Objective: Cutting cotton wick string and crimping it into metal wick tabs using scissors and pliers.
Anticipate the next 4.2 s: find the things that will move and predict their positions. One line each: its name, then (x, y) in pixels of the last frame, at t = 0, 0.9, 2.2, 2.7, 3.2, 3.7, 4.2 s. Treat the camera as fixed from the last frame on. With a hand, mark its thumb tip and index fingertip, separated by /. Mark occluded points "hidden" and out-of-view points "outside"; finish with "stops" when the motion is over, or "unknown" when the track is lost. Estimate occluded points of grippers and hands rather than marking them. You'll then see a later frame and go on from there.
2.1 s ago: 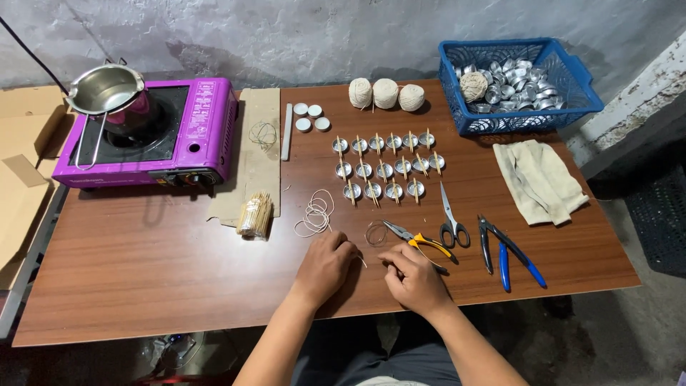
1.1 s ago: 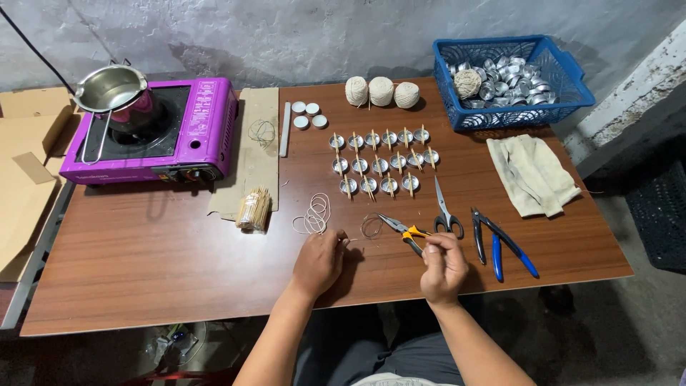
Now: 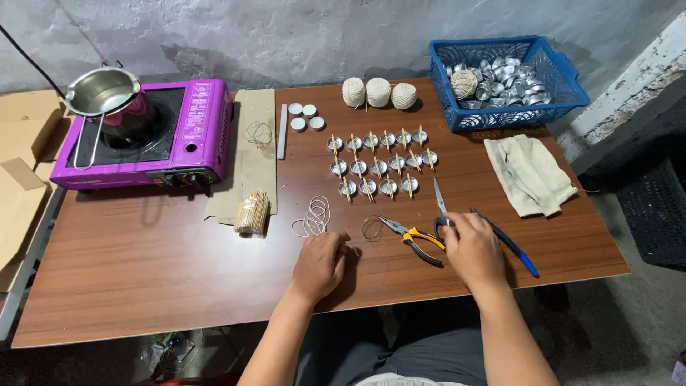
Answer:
white cotton wick string: (315, 217) (315, 217) (315, 217) (322, 220) (325, 233) (312, 186) (320, 181)
left hand: (343, 251)/(346, 239) (259, 186)/(253, 187) (341, 207)/(332, 196) (336, 212)/(336, 207) (333, 212)/(335, 208) (341, 217)/(343, 214) (345, 218)/(347, 214)
right hand: (447, 229)/(445, 216) (440, 228)/(441, 214) (355, 258)/(358, 248) (355, 253)/(358, 242) (355, 245)/(361, 247) (358, 224)/(352, 221) (360, 222)/(353, 217)

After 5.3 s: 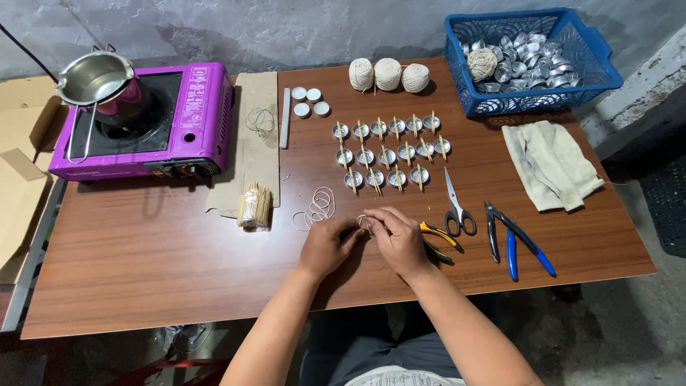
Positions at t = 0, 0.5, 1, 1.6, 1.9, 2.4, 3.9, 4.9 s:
right hand: (370, 216)/(363, 213) (368, 219)/(362, 216) (372, 215)/(367, 211) (368, 219)/(363, 215) (369, 220)/(363, 215) (366, 223)/(363, 213) (365, 226)/(363, 229) (371, 219)/(367, 213)

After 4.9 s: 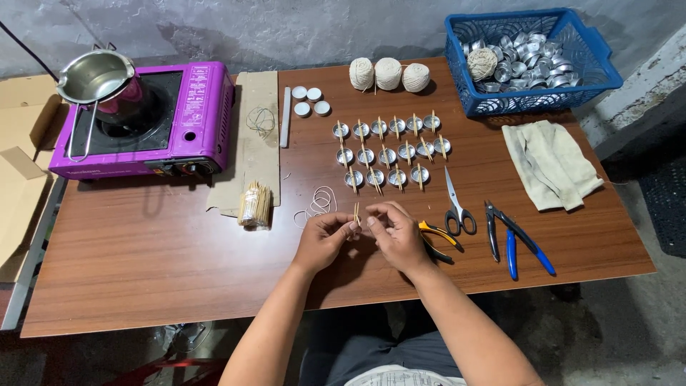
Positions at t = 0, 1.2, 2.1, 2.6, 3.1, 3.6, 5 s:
pair of wooden toothpicks: (356, 217) (362, 221) (362, 219) (364, 225) stops
left hand: (357, 223)/(359, 219) (363, 232)/(367, 231) (359, 228)/(363, 231) (362, 234)/(367, 237) (364, 232)/(371, 235) (366, 233)/(368, 237) (366, 235)/(370, 231)
right hand: (372, 218)/(369, 211) (365, 219)/(362, 226) (362, 220)/(362, 228) (366, 218)/(358, 224) (366, 217)/(364, 228) stops

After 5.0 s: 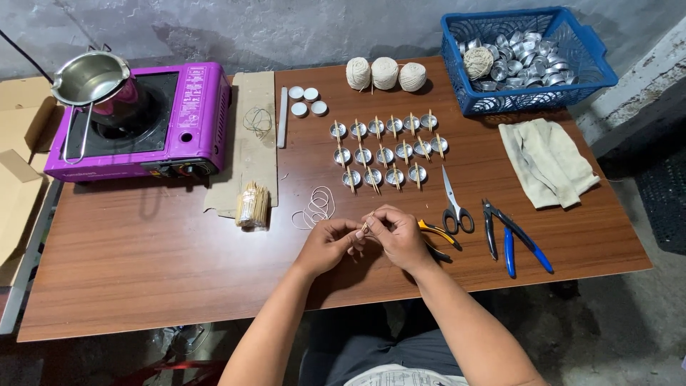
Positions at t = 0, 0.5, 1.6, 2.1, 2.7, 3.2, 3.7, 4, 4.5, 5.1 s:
pair of wooden toothpicks: (362, 228) (360, 218) (351, 210) (351, 210) (351, 214) (352, 214) (351, 212) (347, 211) (352, 211) (359, 216)
black-handled scissors: (454, 206) (454, 206) (471, 199) (423, 238) (388, 261) (386, 259) (386, 260) (401, 247) (458, 205) (461, 210)
left hand: (365, 234)/(369, 230) (357, 228)/(360, 228) (348, 220)/(351, 222) (347, 220)/(350, 222) (348, 223)/(351, 225) (348, 224)/(351, 227) (348, 223)/(352, 226) (345, 220)/(348, 223) (349, 222)/(351, 224) (355, 226)/(357, 231)
right hand: (364, 218)/(364, 229) (404, 200)/(402, 190) (468, 227)/(477, 211) (440, 260)/(427, 241) (406, 273)/(381, 271) (395, 266)/(378, 267) (388, 270)/(376, 264) (395, 265)/(389, 249) (464, 225)/(461, 213) (379, 260)/(374, 259)

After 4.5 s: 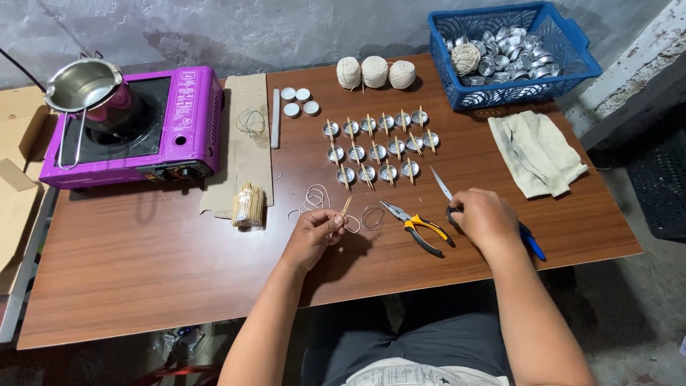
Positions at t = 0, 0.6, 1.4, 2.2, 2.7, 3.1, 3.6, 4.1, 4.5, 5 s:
pair of wooden toothpicks: (345, 207) (352, 211) (369, 229) (368, 239) (370, 236) (370, 238) (373, 238) (369, 230) stops
left hand: (342, 217)/(345, 220) (349, 222)/(351, 226) (364, 237)/(364, 242) (365, 243)/(363, 248) (363, 242)/(361, 248) (364, 242)/(363, 247) (367, 243)/(367, 248) (363, 237)/(364, 243) stops
right hand: (455, 217)/(453, 206) (374, 253)/(369, 253) (377, 233)/(371, 231) (377, 237)/(366, 229) (373, 238)/(365, 234) (375, 240)/(367, 237) (376, 239)/(370, 238) (381, 236)/(376, 227) (377, 236)/(377, 234) (382, 237)/(373, 235)

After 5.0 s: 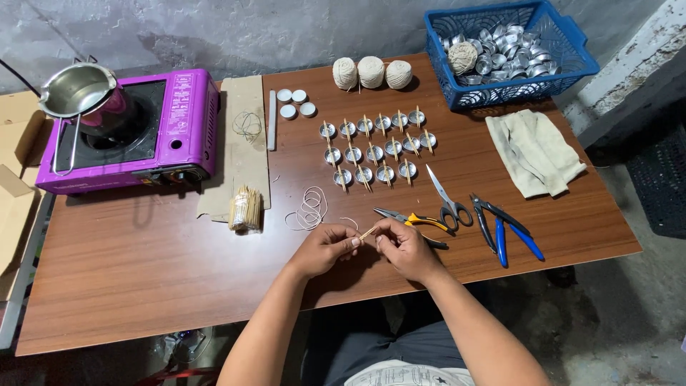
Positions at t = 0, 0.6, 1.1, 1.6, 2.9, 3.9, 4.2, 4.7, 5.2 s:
pair of wooden toothpicks: (367, 234) (368, 233) (367, 237) (367, 240) (366, 244) (371, 245) (372, 245) (374, 247) (378, 242)
left hand: (360, 241)/(359, 248) (361, 241)/(360, 248) (362, 243)/(361, 249) (364, 246)/(363, 249) (362, 248)/(361, 252) (366, 252)/(364, 255) (365, 252)/(365, 254) (366, 252)/(364, 256) (375, 251)/(375, 247)

